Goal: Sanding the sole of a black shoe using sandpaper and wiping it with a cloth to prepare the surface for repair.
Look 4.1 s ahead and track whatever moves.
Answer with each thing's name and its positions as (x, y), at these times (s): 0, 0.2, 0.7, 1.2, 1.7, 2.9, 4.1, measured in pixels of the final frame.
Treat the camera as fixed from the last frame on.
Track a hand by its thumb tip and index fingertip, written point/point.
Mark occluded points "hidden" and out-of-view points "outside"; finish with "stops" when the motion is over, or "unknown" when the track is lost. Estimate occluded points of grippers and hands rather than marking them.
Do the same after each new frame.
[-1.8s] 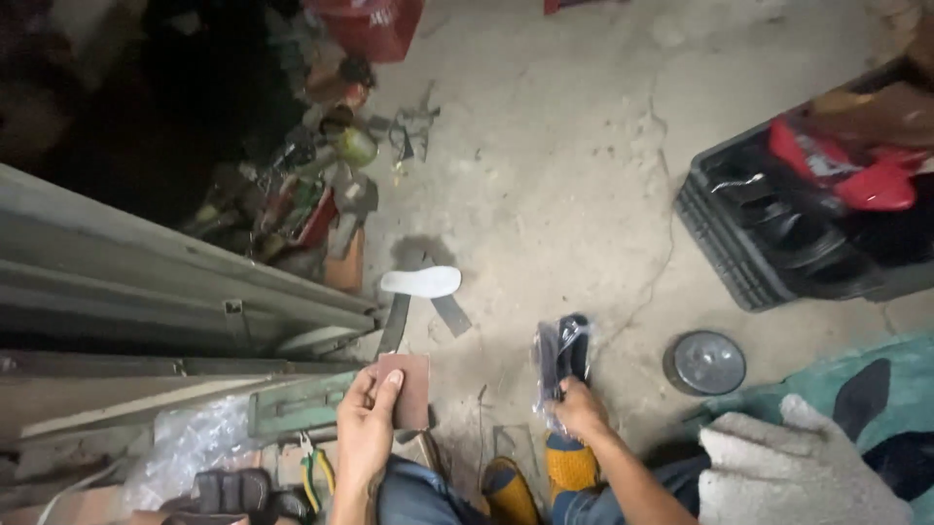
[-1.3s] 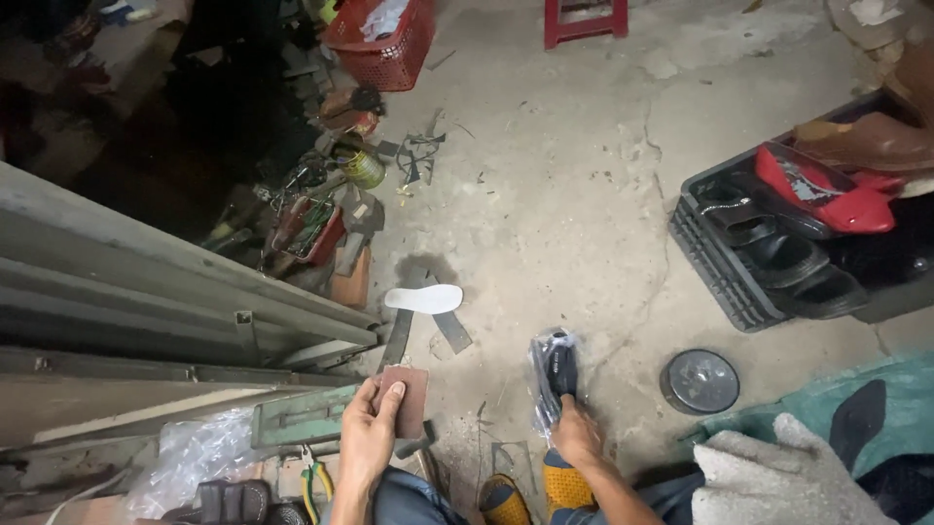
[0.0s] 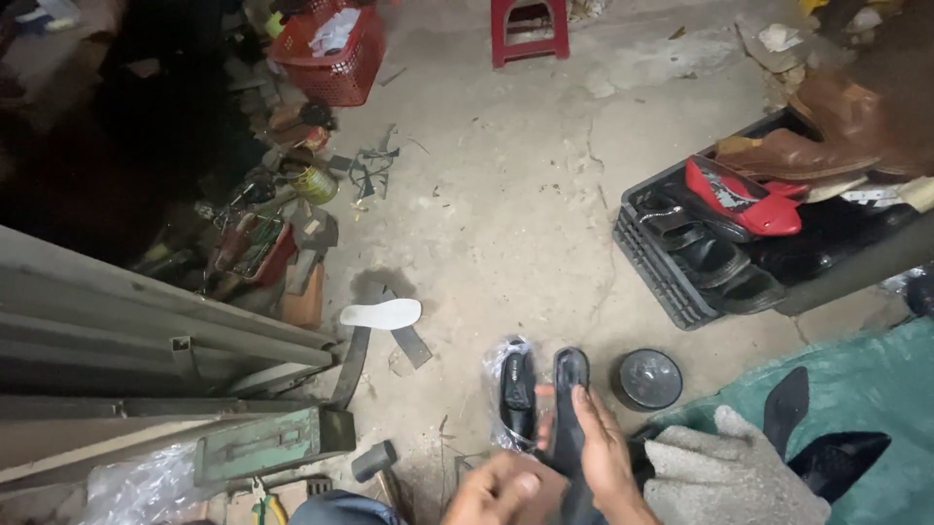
brown sandpaper square: (537, 489) (520, 467) (509, 445) (521, 460) (527, 466) (534, 464) (528, 451)
black pointed shoe sole: (572, 430) (558, 470) (553, 487) (561, 499) (570, 504) (572, 501) (575, 511)
left hand: (537, 476)/(552, 475) (514, 446)/(520, 441) (502, 424)/(497, 434) (517, 437)/(508, 448) (525, 448)/(521, 437) (533, 444)/(521, 440) (535, 430)/(523, 436)
right hand: (579, 386)/(538, 391) (570, 414)/(527, 417) (570, 436)/(515, 451) (568, 434)/(543, 446) (572, 430)/(518, 437) (583, 431)/(539, 445) (560, 450)/(539, 486)

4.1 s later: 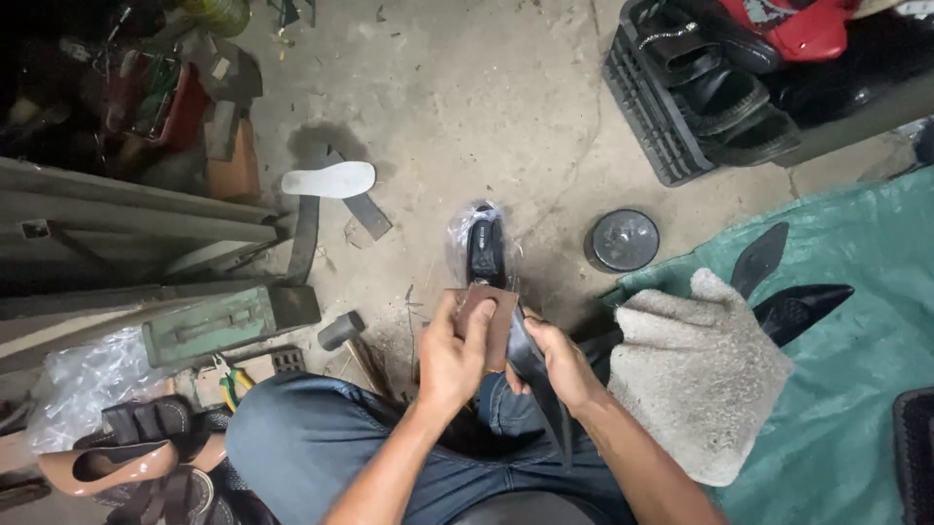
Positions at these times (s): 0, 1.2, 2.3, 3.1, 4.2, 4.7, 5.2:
brown sandpaper square: (489, 325) (468, 318) (495, 323) (457, 288) (678, 370) (659, 360) (688, 407)
black pointed shoe sole: (537, 376) (534, 374) (536, 376) (527, 354) (705, 385) (716, 399) (704, 401)
left hand: (497, 304)/(484, 310) (458, 288)/(455, 295) (502, 299)/(485, 276) (453, 264)/(451, 256) (706, 356)/(687, 367) (670, 345)/(658, 347) (708, 395)/(690, 387)
right hand: (524, 321)/(501, 355) (513, 326)/(487, 306) (532, 314)/(506, 297) (537, 309)/(510, 287) (715, 434)/(763, 404) (737, 462)/(799, 444) (723, 471)/(787, 442)

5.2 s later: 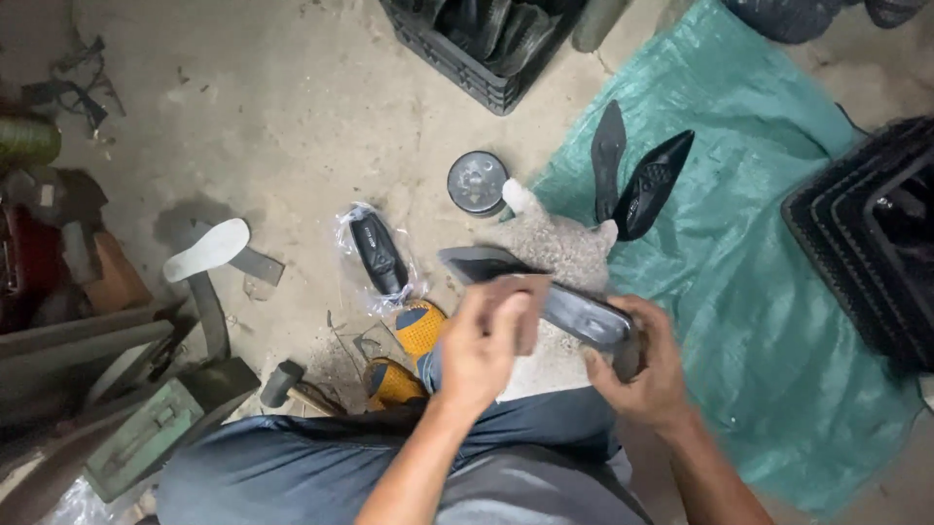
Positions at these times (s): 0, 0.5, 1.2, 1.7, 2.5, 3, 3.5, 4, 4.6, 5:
brown sandpaper square: (518, 311) (481, 293) (525, 306) (543, 318) (525, 304) (514, 298) (491, 297) (526, 307) (495, 302) (521, 316)
black pointed shoe sole: (552, 299) (542, 307) (588, 324) (590, 335) (591, 292) (566, 309) (567, 321) (593, 315) (599, 310) (572, 313)
left hand: (526, 293)/(516, 293) (495, 284)/(515, 286) (525, 286)/(519, 305) (522, 295)/(527, 303) (518, 291)/(514, 294) (501, 282)/(498, 292) (492, 279)/(489, 285) (510, 290)/(501, 295) (499, 290)/(491, 305) (529, 310)/(516, 320)
right hand: (590, 351)/(624, 300) (579, 358)/(592, 324) (589, 358)/(612, 317) (595, 337)/(582, 332) (606, 313)/(613, 322) (589, 327)/(579, 302) (597, 333)/(584, 304) (591, 315)/(581, 293) (620, 320)/(584, 347) (608, 336)/(552, 323)

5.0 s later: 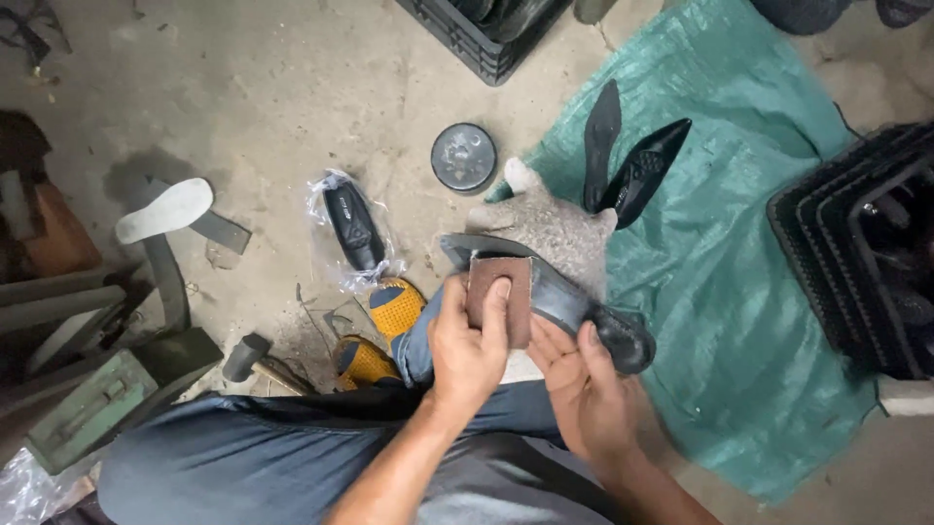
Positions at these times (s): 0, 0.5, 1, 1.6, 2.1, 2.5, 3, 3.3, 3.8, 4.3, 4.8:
brown sandpaper square: (501, 300) (523, 329) (481, 296) (483, 317) (486, 360) (495, 271) (523, 309) (518, 324) (481, 278) (497, 253) (421, 293)
black pointed shoe sole: (555, 299) (540, 295) (577, 305) (573, 294) (537, 267) (562, 285) (562, 287) (555, 292) (533, 281) (540, 281) (464, 300)
left hand: (510, 295)/(495, 304) (517, 318)/(502, 318) (478, 280)/(471, 295) (474, 303)/(464, 313) (486, 337)/(484, 341) (510, 264)/(500, 274) (516, 284)/(506, 301) (512, 300)/(487, 321) (484, 261)/(483, 274) (520, 238)/(511, 254) (419, 275)/(422, 277)
right hand: (590, 326)/(532, 308) (586, 329)/(518, 308) (608, 327)/(553, 332) (579, 313)/(544, 327) (513, 308)/(500, 277) (577, 345)/(568, 298) (581, 334)/(575, 296) (577, 337)/(562, 299) (560, 310)/(549, 299) (566, 322)/(543, 300) (497, 343)/(478, 311)

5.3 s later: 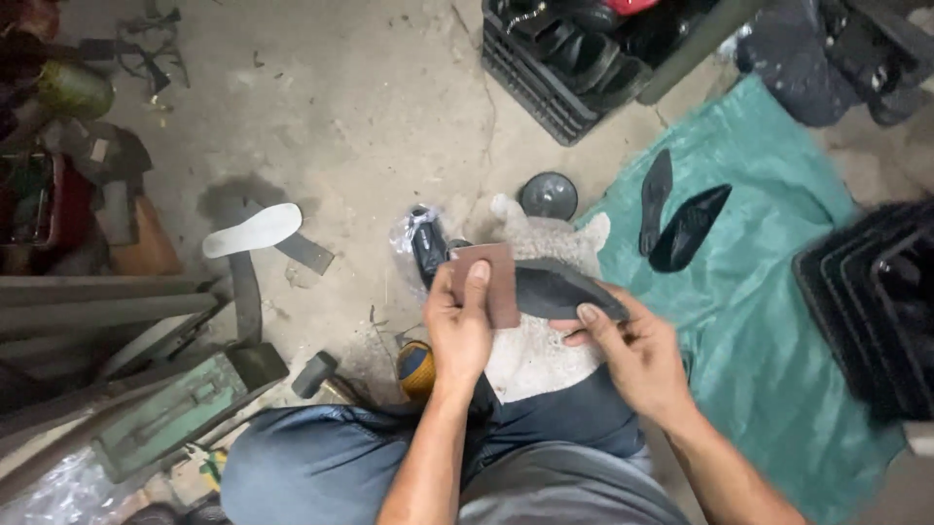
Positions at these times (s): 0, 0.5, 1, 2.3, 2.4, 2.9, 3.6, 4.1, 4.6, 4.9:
brown sandpaper square: (486, 284) (649, 290) (650, 268) (558, 271) (575, 292) (598, 303) (605, 278) (619, 296) (624, 293) (597, 269)
black pointed shoe sole: (540, 286) (619, 250) (660, 272) (650, 291) (646, 297) (665, 308) (661, 297) (666, 290) (664, 292) (662, 297)
left hand: (488, 263)/(492, 275) (637, 268)/(635, 270) (648, 244)/(640, 247) (565, 259)/(557, 264) (577, 274)/(567, 281) (604, 291)/(595, 289) (616, 269)/(610, 275) (624, 280)/(618, 284) (642, 274)/(627, 279) (604, 251)/(598, 259)
right hand: (585, 306)/(576, 280) (672, 299)/(663, 265) (684, 297)/(665, 263) (711, 307)/(698, 295) (707, 290)/(691, 301) (664, 247)/(639, 235) (656, 241)/(625, 244) (659, 232)/(630, 234) (660, 236)/(631, 237) (650, 281)/(628, 252)

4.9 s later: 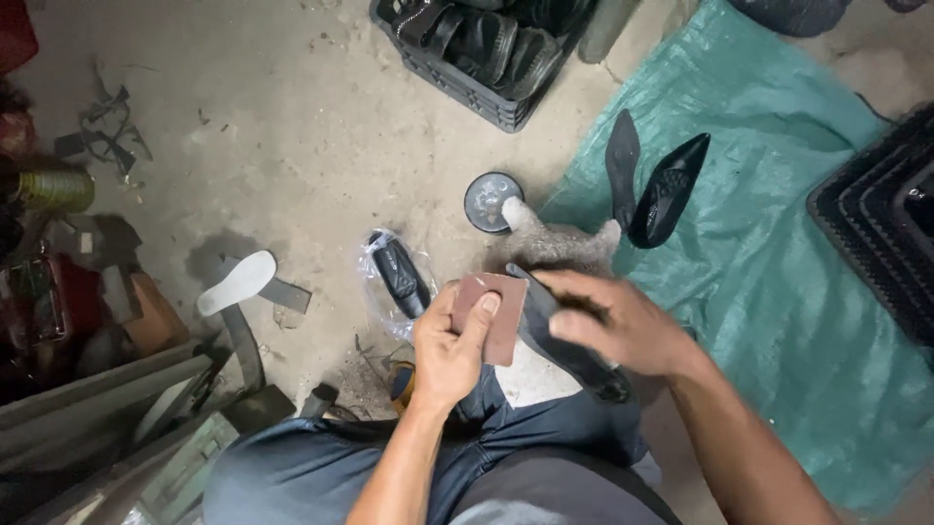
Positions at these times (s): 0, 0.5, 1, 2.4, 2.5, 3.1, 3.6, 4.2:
brown sandpaper square: (490, 316) (480, 320) (461, 338) (458, 336) (441, 323) (432, 344) (401, 338) (319, 316)
black pointed shoe sole: (566, 335) (515, 316) (506, 365) (492, 332) (487, 332) (490, 348) (478, 353) (460, 370)
left hand: (493, 296)/(492, 303) (473, 294)/(477, 308) (447, 315)/(453, 326) (435, 304)/(439, 313) (423, 295)/(424, 295) (396, 304)/(357, 264) (400, 324)/(368, 281) (321, 305)/(290, 278)
right hand: (544, 324)/(532, 285) (520, 371)/(514, 294) (566, 334)/(465, 297) (546, 304)/(461, 289) (531, 307)/(464, 292) (488, 317)/(443, 342) (479, 320)/(445, 367) (456, 320)/(425, 370)

